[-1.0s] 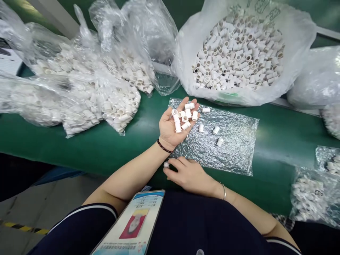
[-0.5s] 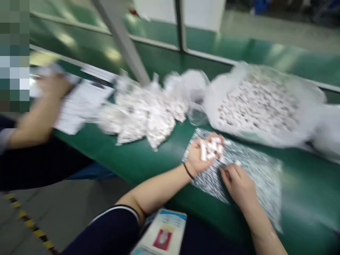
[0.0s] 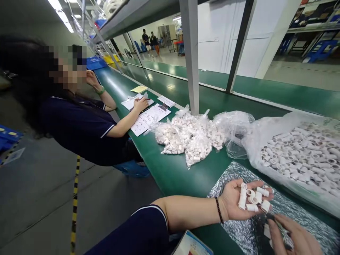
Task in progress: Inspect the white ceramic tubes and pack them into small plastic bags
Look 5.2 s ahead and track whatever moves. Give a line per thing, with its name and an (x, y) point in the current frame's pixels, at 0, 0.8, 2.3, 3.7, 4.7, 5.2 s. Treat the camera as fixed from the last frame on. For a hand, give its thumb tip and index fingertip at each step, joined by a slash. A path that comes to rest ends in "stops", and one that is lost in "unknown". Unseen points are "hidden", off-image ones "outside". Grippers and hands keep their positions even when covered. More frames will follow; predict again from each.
handful of white ceramic tubes: (253, 198) (256, 208) (255, 208) (254, 214) (251, 209) (254, 210)
left hand: (244, 180)/(263, 182) (254, 191)/(272, 197) (255, 192)/(272, 198) (260, 201)/(283, 209) (255, 193)/(272, 195) (268, 210)/(278, 198)
right hand: (269, 220)/(275, 213) (263, 222)/(277, 204) (268, 221)/(280, 218) (275, 220)/(280, 214) (265, 219)/(275, 209) (253, 217)/(264, 207)

